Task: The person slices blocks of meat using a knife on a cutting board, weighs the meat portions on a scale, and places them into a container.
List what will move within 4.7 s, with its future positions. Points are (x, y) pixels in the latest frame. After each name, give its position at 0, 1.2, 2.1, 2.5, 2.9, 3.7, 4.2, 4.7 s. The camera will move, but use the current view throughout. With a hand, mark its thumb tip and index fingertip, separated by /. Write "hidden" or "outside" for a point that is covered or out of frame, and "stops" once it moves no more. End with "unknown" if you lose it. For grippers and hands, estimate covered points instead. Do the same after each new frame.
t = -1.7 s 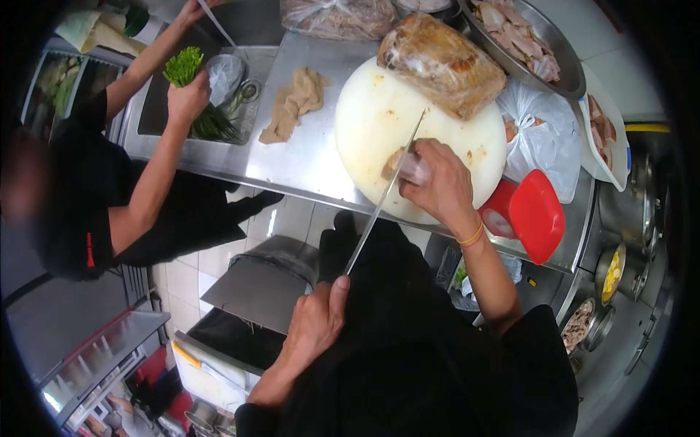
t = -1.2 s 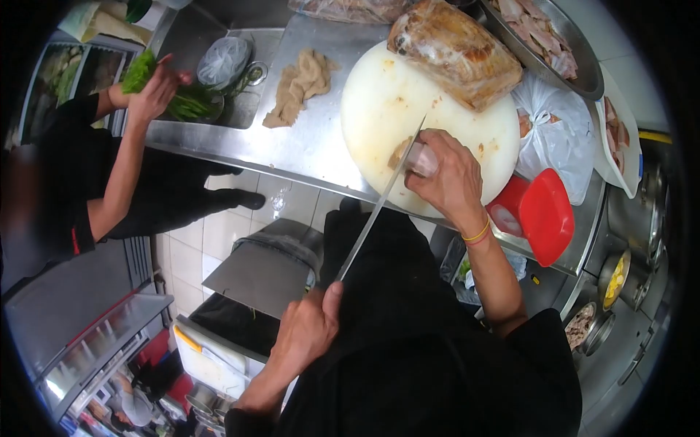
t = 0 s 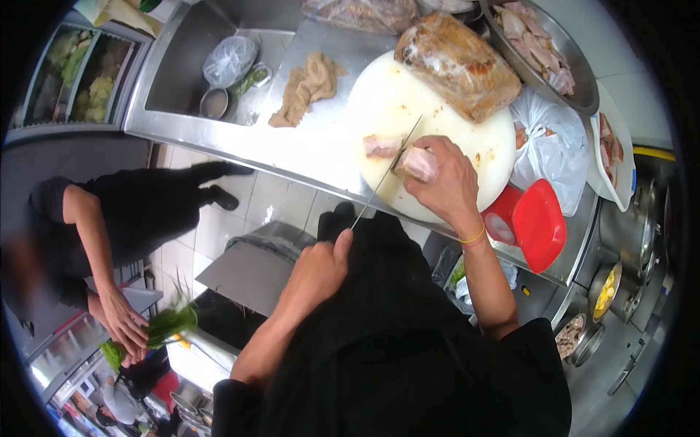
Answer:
long kitchen knife: (375, 193) (328, 201) (346, 200) (331, 201) (349, 204) (383, 204) (383, 209) (370, 219)
pork block with reddish rind: (419, 164) (435, 176) (435, 166) stops
short pork slice: (383, 146) (542, 41) hidden hidden hidden hidden hidden hidden
left hand: (347, 229)/(335, 260) (309, 247)/(317, 277) (322, 244)/(325, 275) (304, 241)/(304, 271) (312, 241)/(301, 262) (339, 248)/(317, 267) (341, 256)/(317, 275) (325, 268)/(304, 287)
right hand: (413, 173)/(421, 145) (526, 50)/(546, 31) (446, 167)/(440, 127) (433, 182)/(440, 150) (425, 182)/(449, 159) (431, 176)/(452, 152) stops

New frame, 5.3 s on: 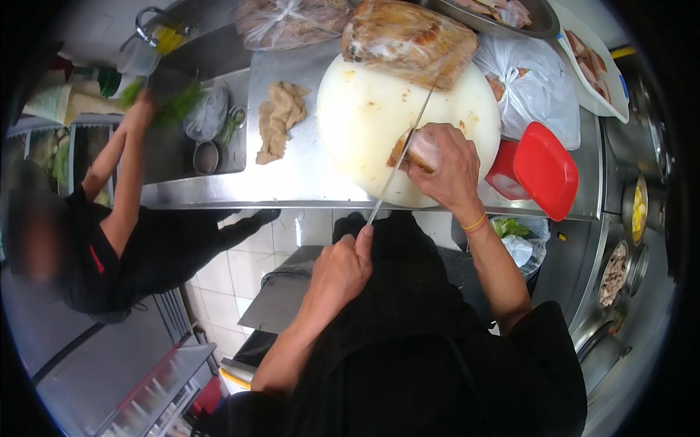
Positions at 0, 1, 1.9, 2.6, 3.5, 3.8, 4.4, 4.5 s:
long kitchen knife: (387, 184) (367, 223) (380, 188) (311, 212) (317, 200) (327, 190) (341, 200) (341, 203)
pork block with reddish rind: (419, 152) (415, 153) (417, 154) (452, 135) (452, 135) (441, 129) (553, 166) (562, 167)
long pork strip: hidden hidden (368, 136) (364, 129) outside outside hidden hidden
left hand: (367, 228)/(355, 257) (346, 265)/(335, 290) (362, 227)/(349, 260) (298, 265)/(319, 294) (307, 253)/(325, 279) (314, 249)/(330, 278) (319, 258)/(324, 280) (318, 260)/(323, 281)
right hand: (417, 160)/(427, 135) (415, 162)/(424, 134) (415, 163)/(425, 133) (371, 145)/(368, 130) outside (423, 155)/(434, 99) (530, 188)/(557, 127) (543, 185)/(571, 130)

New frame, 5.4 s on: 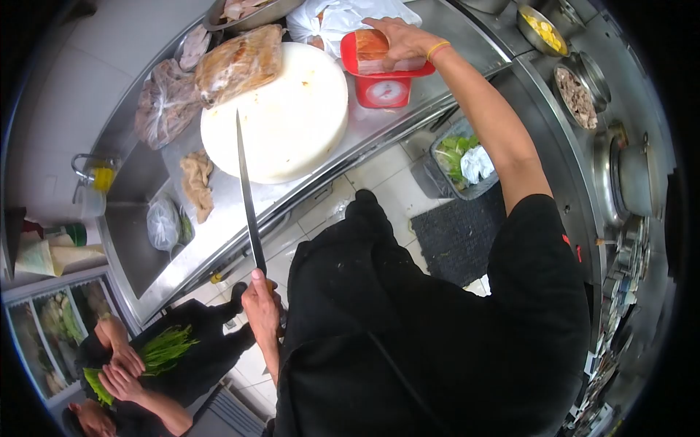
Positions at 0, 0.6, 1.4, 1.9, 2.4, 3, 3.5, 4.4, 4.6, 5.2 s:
long kitchen knife: (250, 219) (248, 210) (275, 175) (277, 176) (278, 176) (279, 160) (282, 137) (293, 176) (293, 172) (285, 158)
pork block with reddish rind: (375, 51) (342, 47) (280, 128) (284, 133) (284, 132) (289, 137) (288, 133) (294, 156) (294, 156) (287, 153)
left hand: (251, 270)/(274, 293) (248, 260)/(276, 281) (262, 219)/(276, 252) (263, 217)/(274, 249) (264, 217)/(274, 249) (267, 195)/(275, 227) (273, 178)/(279, 213) (286, 195)/(287, 223) (285, 192)/(287, 223) (277, 196)/(286, 235)
right hand: (391, 69)/(365, 21) (352, 66)/(337, 29) (304, 128)/(289, 97) (296, 135)/(282, 105) (294, 103)/(284, 105) (291, 135)/(282, 105) (290, 128)/(284, 104) (242, 101)/(231, 85) (242, 100)/(230, 84) (291, 156)/(271, 101)

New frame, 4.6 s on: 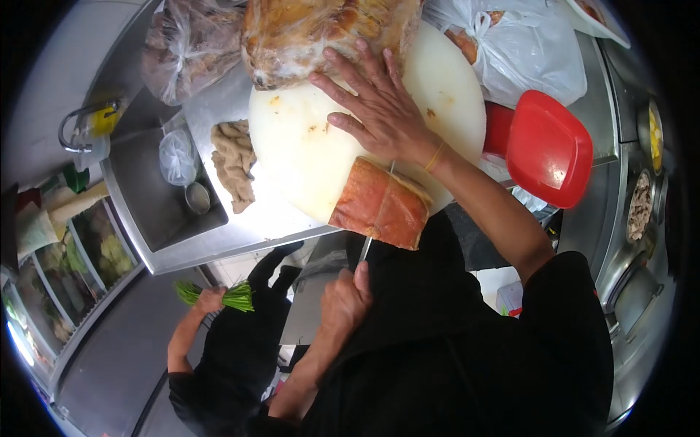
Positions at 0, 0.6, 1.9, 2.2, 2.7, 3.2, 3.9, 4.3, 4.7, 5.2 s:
long kitchen knife: (374, 224) (376, 223) (358, 223) (375, 213) (366, 261) (355, 281) (337, 256) (353, 246) (372, 253) (373, 254)
pork block with reddish rind: (381, 204) (373, 197) (509, 140) (541, 127) (554, 148) (551, 137) (482, 175) (398, 167) (399, 171) (399, 173)
left hand: (364, 263)/(355, 284) (357, 274)/(350, 293) (354, 283)/(367, 301) (356, 277)/(357, 291) (347, 305)/(351, 315) (339, 318)/(348, 323) (331, 308)/(352, 314) (344, 305)/(356, 315) (357, 314)/(359, 324) (357, 319)/(356, 332)
right hand: (332, 117)/(315, 77) (387, 237)/(392, 169) (539, 191)/(557, 151) (554, 178)/(570, 133) (556, 189)/(593, 128) (546, 173)/(570, 109) (510, 217)/(492, 173) (408, 179)/(405, 149) (393, 180)/(401, 154) (394, 181)/(400, 154)

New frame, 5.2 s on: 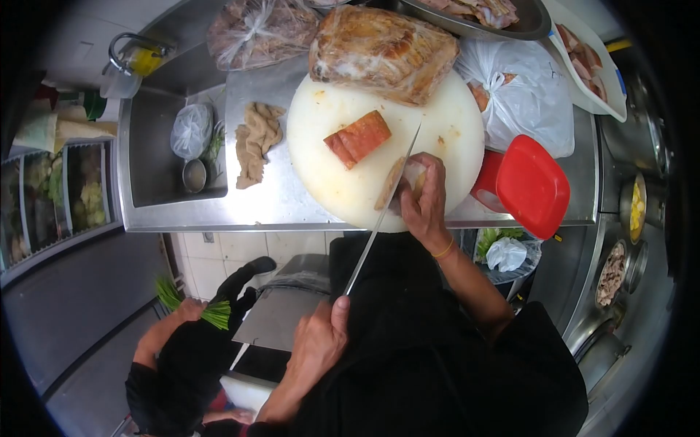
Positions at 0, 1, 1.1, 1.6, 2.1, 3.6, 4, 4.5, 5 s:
long kitchen knife: (371, 240) (390, 191) (393, 184) (367, 235) (368, 229) (313, 238) (315, 240) (312, 246) (315, 268)
pork block with reddish rind: (402, 186) (404, 185) (404, 185) (401, 187) (398, 199) (418, 186) (420, 188) (537, 192) (537, 204)
thin wide pink pork slice: hidden hidden hidden hidden (372, 181) (500, 18) hidden hidden hidden
left hand: (343, 298)/(333, 319) (367, 234)/(357, 262) (370, 226)/(359, 256) (344, 280)/(335, 305) (346, 273)/(337, 300) (297, 290)/(311, 313) (296, 289)/(308, 313) (287, 293)/(295, 312) (294, 301)/(300, 320)
right hand: (403, 181)/(414, 159) (402, 182)/(414, 159) (401, 181)/(413, 159) (401, 181)/(414, 162) (394, 174)/(394, 149) (418, 207)/(412, 167) (427, 205)/(429, 169) (529, 206)/(545, 176) (540, 201)/(565, 171)

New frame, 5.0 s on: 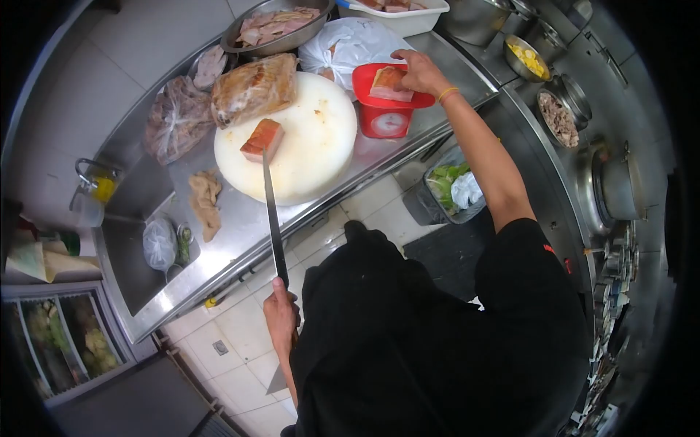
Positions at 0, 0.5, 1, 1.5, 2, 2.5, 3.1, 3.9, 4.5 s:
long kitchen knife: (276, 238) (292, 213) (297, 147) (318, 126) (324, 133) (236, 181) (220, 240) (239, 233) (242, 240)
pork block with reddish rind: (390, 84) (386, 83) (397, 62) outside (400, 6) hidden hidden hidden hidden
small pork portion with reddish rind: (261, 141) (261, 141) (261, 141) (261, 141) (261, 141) (261, 141) (290, 113) (382, 80) (381, 81)
left hand: (273, 276)/(295, 303) (288, 257)/(307, 282) (298, 182)/(322, 211) (339, 147)/(364, 171) (345, 150)/(371, 176) (259, 215)/(294, 233) (235, 279)/(266, 291) (247, 277)/(276, 294) (251, 281)/(280, 296)
right hand: (397, 85)/(394, 56) (396, 96)/(385, 65) (398, 69)/(387, 58) outside outside (304, 75)/(266, 63) (306, 126)/(290, 101) (393, 97)/(382, 66) (392, 98)/(374, 66)

